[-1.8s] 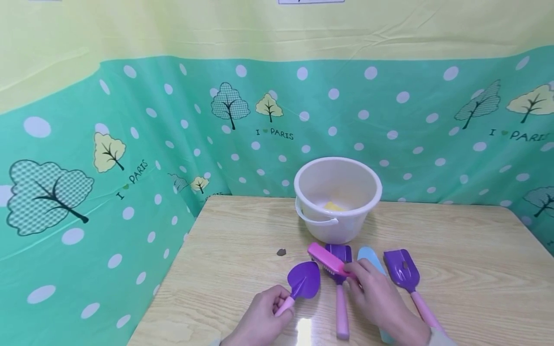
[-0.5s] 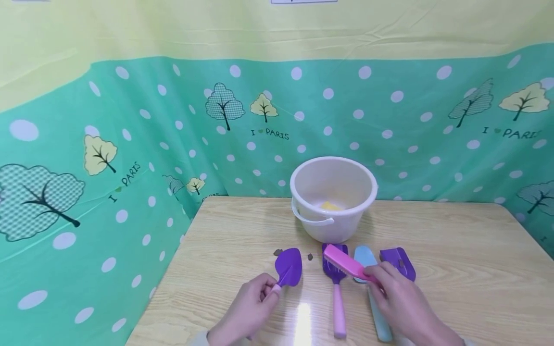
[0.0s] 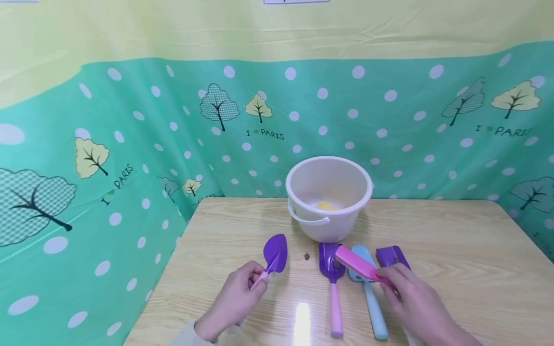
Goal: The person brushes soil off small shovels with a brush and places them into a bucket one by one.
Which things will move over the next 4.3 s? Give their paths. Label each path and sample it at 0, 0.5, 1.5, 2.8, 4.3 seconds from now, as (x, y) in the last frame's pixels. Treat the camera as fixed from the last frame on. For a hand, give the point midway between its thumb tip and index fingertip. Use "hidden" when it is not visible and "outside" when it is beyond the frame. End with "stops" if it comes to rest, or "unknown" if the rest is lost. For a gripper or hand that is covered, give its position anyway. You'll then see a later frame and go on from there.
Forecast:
pink brush: (361, 265) (373, 266) (399, 260) (405, 260) (406, 261)
purple pointed shovel with pink handle: (271, 263) (262, 245) (287, 195) (328, 191) (339, 204)
left hand: (264, 282) (253, 262) (275, 208) (316, 199) (331, 210)
right hand: (376, 283) (389, 283) (416, 279) (425, 280) (424, 281)

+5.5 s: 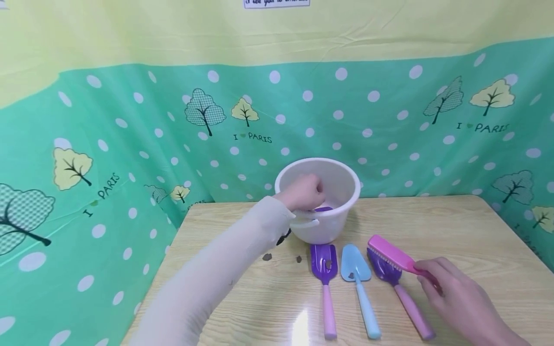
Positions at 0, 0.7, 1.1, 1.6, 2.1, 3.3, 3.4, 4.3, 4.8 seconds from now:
purple square shovel with pink handle: (326, 284) (326, 284) (326, 284) (326, 284) (326, 284) (326, 284) (325, 284) (315, 286) (310, 289)
left hand: (317, 198) (311, 214) (315, 229) (324, 266) (323, 290) (323, 295) (321, 294) (306, 307) (300, 309)

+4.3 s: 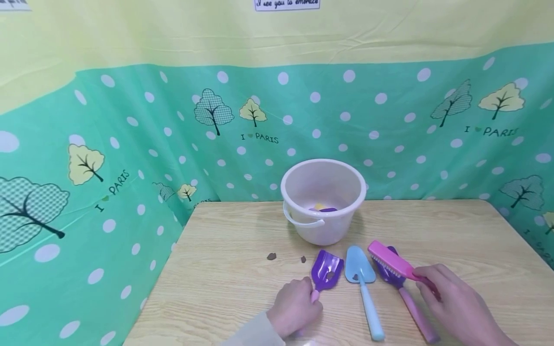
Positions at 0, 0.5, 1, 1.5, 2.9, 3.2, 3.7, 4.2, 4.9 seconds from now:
pink brush: (397, 262) (396, 262) (393, 262) (381, 264) (323, 291) (325, 290) (334, 278) (339, 268) (316, 290)
purple square shovel with pink handle: (319, 286) (314, 289) (312, 292) (310, 292) (304, 293) (303, 295) (301, 295) stops
left hand: (311, 307) (304, 308) (302, 309) (298, 308) (292, 309) (291, 310) stops
right hand: (414, 283) (412, 282) (410, 282) (396, 283) (337, 309) (339, 307) (349, 295) (353, 287) (330, 309)

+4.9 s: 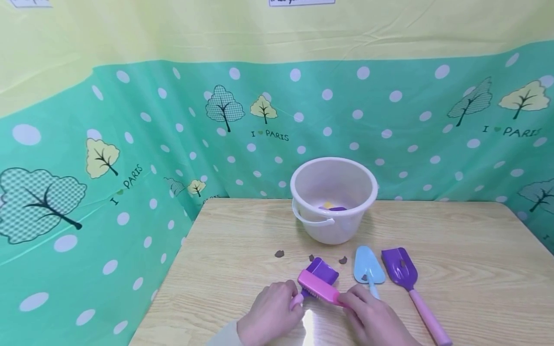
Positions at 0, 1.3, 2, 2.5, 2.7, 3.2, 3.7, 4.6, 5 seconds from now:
pink brush: (325, 289) (349, 268) (361, 262) (364, 262) (361, 263) (354, 265) (333, 277) (344, 273) (351, 270)
left hand: (295, 309) (296, 312) (300, 310) (301, 307) (302, 308) (310, 313) (310, 310) (310, 315) (310, 316)
right hand: (339, 309) (361, 289) (377, 284) (379, 283) (377, 286) (370, 288) (347, 297) (358, 296) (365, 294)

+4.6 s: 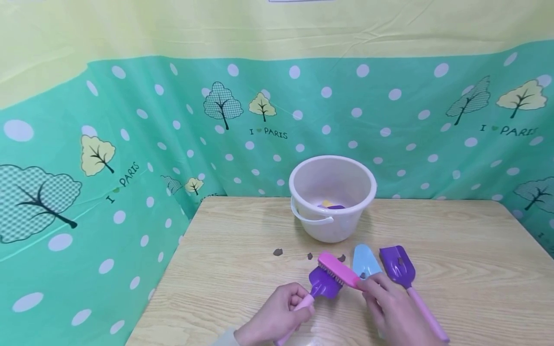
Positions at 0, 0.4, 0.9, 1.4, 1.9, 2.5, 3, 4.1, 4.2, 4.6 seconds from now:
pink brush: (343, 272) (349, 268) (356, 262) (332, 278) (332, 281) (341, 275) (346, 270) (359, 268) (361, 268) (373, 261)
purple square shovel with pink handle: (313, 294) (314, 294) (315, 293) (315, 292) (315, 294) (317, 298) (316, 298) (310, 292) (308, 290) (305, 282)
left hand: (309, 314) (309, 315) (309, 313) (312, 309) (312, 312) (313, 317) (310, 317) (305, 309) (303, 304) (299, 294)
right hand: (357, 295) (363, 292) (369, 284) (349, 300) (349, 304) (355, 296) (360, 293) (374, 289) (376, 288) (387, 281)

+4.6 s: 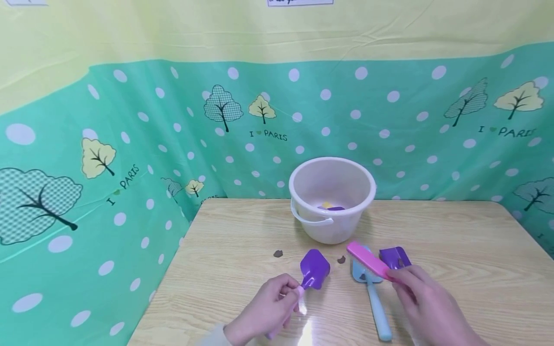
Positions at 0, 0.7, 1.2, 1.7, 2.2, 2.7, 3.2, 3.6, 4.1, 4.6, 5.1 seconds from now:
pink brush: (373, 262) (402, 256) (424, 245) (432, 244) (433, 244) (432, 245) (433, 249) (430, 251) stops
purple square shovel with pink handle: (305, 284) (288, 265) (274, 233) (285, 205) (298, 195) (314, 186) (329, 192) (336, 199) (340, 207) stops
left hand: (299, 296) (282, 276) (268, 245) (277, 216) (292, 202) (309, 191) (319, 197) (326, 204) (331, 208) (333, 209) (330, 204)
right hand: (388, 282) (418, 277) (443, 267) (451, 266) (453, 266) (453, 267) (453, 271) (449, 272) stops

